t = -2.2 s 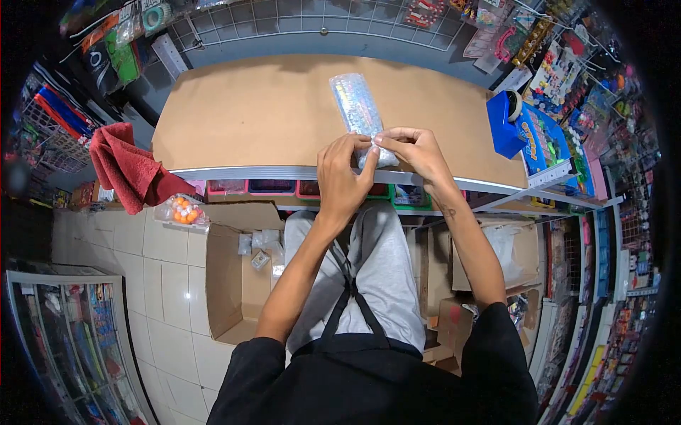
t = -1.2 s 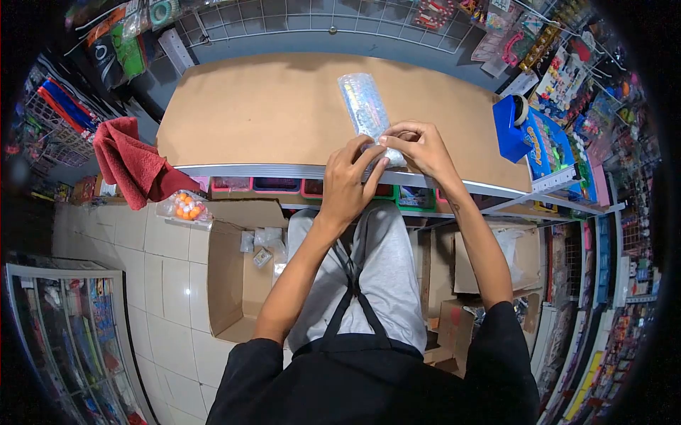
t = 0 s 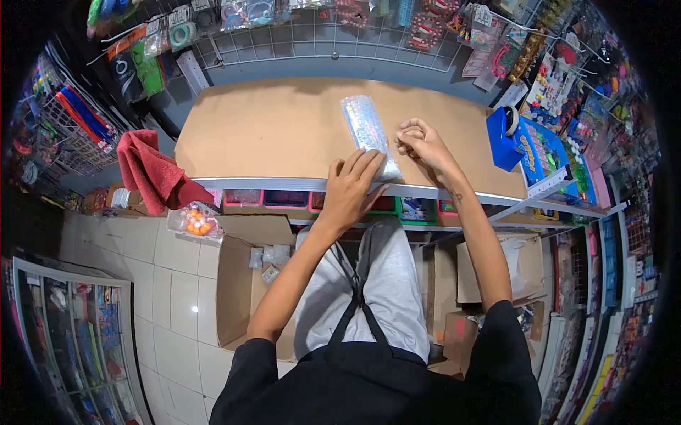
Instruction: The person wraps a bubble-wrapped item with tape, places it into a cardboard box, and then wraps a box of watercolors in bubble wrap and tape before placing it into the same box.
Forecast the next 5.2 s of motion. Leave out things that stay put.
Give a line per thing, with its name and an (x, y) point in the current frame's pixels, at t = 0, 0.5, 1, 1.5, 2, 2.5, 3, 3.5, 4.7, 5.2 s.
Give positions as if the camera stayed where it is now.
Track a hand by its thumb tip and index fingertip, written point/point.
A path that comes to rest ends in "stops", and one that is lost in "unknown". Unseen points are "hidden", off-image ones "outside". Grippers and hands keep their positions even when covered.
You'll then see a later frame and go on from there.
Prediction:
long bubble-wrapped package: (369, 136) (336, 148) (374, 156) (377, 162) (373, 171) (373, 165) (373, 164) (369, 159) (369, 153) (370, 147)
left hand: (386, 185)/(383, 156) (287, 151)/(291, 144) (324, 148)/(335, 144) (374, 197)/(392, 174) (368, 226)/(384, 211) (366, 210)/(382, 202) (365, 209)/(376, 202) (365, 215)/(370, 208) (369, 201)/(381, 190) (374, 187)/(374, 179)
right hand: (397, 133)/(400, 130) (421, 132)/(416, 133) (407, 168)/(399, 160) (404, 195)/(394, 174) (408, 216)/(398, 208) (406, 210)/(398, 200) (402, 208)/(403, 198) (404, 211)/(397, 200) (394, 200)/(390, 190) (389, 187)/(390, 176)

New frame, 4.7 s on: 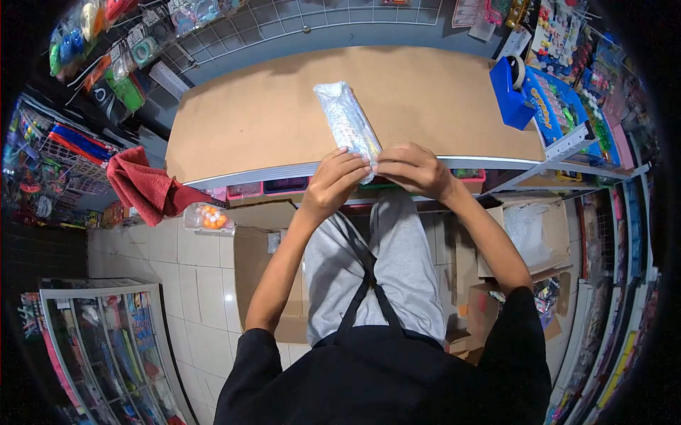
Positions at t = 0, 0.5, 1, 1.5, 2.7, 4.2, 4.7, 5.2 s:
long bubble-wrapped package: (349, 127) (348, 121) (350, 122) (350, 121) (350, 116) stops
left hand: (359, 180)/(368, 167) (360, 165)/(357, 157) (345, 175)/(355, 163) (349, 174)/(360, 160) (352, 172)/(354, 164) (363, 149)/(363, 144) stops
right hand: (385, 177)/(377, 166) (377, 163)/(375, 150) (378, 162)/(377, 153) (389, 164)/(380, 153) (386, 165)/(380, 154) (539, 87)/(534, 82) (526, 92)/(527, 101) (528, 106)/(528, 108)

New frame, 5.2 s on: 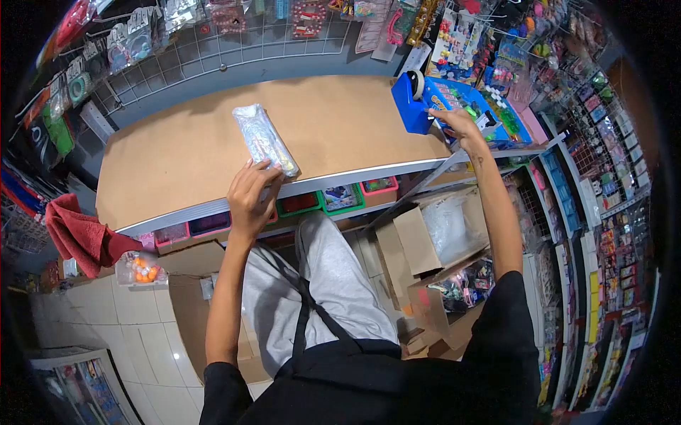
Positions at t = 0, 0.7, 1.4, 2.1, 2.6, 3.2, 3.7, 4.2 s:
right hand: (428, 111)/(430, 114) (429, 112)/(433, 121) (421, 126)/(422, 125) (304, 176)/(301, 169) (291, 179)/(289, 174) (287, 177)/(287, 169) (293, 179)/(293, 172) (289, 178)/(292, 172)

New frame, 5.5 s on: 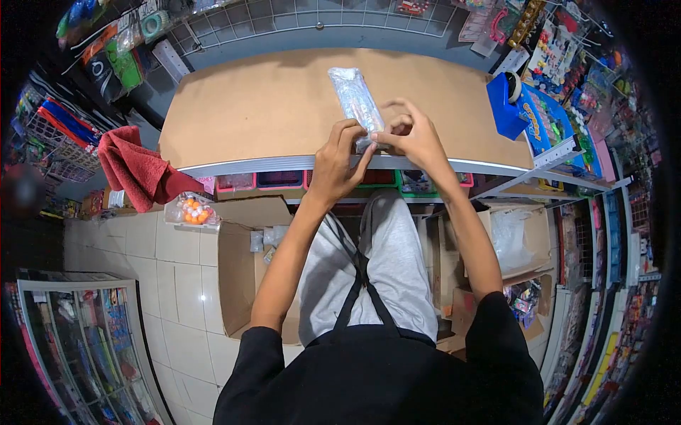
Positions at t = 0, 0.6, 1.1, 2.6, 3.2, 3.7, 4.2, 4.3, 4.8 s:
long bubble-wrapped package: (356, 106) (358, 108) (316, 135) (263, 274) stops
left hand: (372, 147)/(362, 129) (374, 159)/(376, 140) (263, 147)/(254, 134) (257, 312)/(260, 319) (320, 303)/(314, 295) (309, 294)/(302, 287) unknown
right hand: (374, 138)/(380, 120) (397, 126)/(395, 120) (394, 145)/(394, 110) (350, 259)/(349, 254) (378, 229)/(377, 224) (527, 383)/(534, 392) unknown

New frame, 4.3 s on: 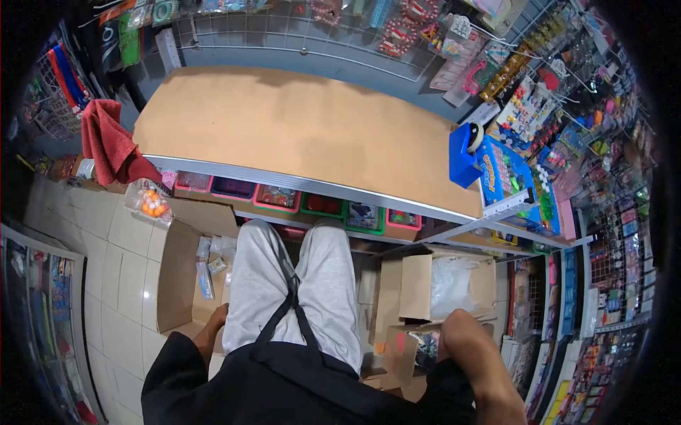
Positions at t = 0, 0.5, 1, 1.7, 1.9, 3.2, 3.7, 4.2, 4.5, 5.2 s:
left hand: (238, 312)/(232, 304) (242, 313)/(239, 307) (241, 315)/(239, 309) (243, 313)/(240, 306) (245, 313)/(242, 306) (242, 308)/(238, 302) (237, 304)/(235, 299) (225, 299)/(223, 294) (217, 291)/(217, 286) (261, 232)/(262, 224)

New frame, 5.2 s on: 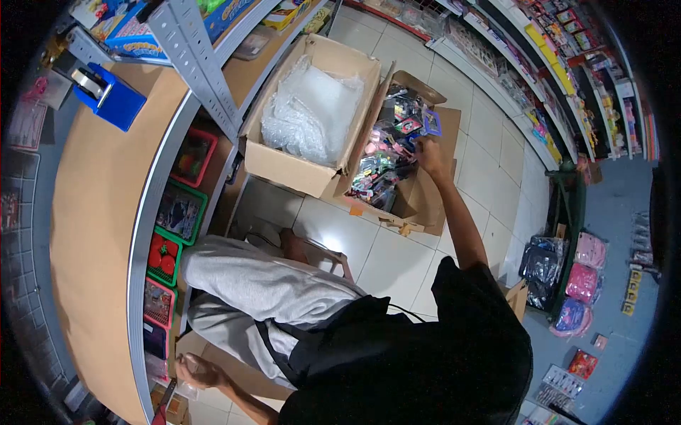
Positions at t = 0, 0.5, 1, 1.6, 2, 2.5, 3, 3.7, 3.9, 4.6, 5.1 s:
blue watercolor box: hidden hidden hidden (412, 135) (430, 137) (384, 110) (104, 287) (94, 268) (94, 268) (92, 270) (88, 282)
clear bubble wrap sheet: hidden hidden hidden hidden hidden hidden hidden (330, 111) (327, 108) (335, 87) (342, 68)
left hand: (186, 357)/(178, 359) (120, 334)/(110, 330) (122, 325)/(111, 318) (120, 323)/(110, 315) (121, 323)/(110, 315) (124, 323)/(110, 317) (114, 311)/(85, 289) (101, 298)/(78, 289) (103, 297)/(78, 288) (103, 299)/(77, 289) (103, 305)/(70, 299)
right hand: (418, 145)/(415, 140) (417, 144)/(421, 127) (411, 149)/(419, 126) (422, 149)/(430, 123) (446, 153)/(452, 132) (428, 148)/(412, 119) (129, 281)/(95, 250) (300, 108)/(308, 102) (302, 106)/(309, 100) (358, 64)/(355, 67) (361, 59)/(346, 40)

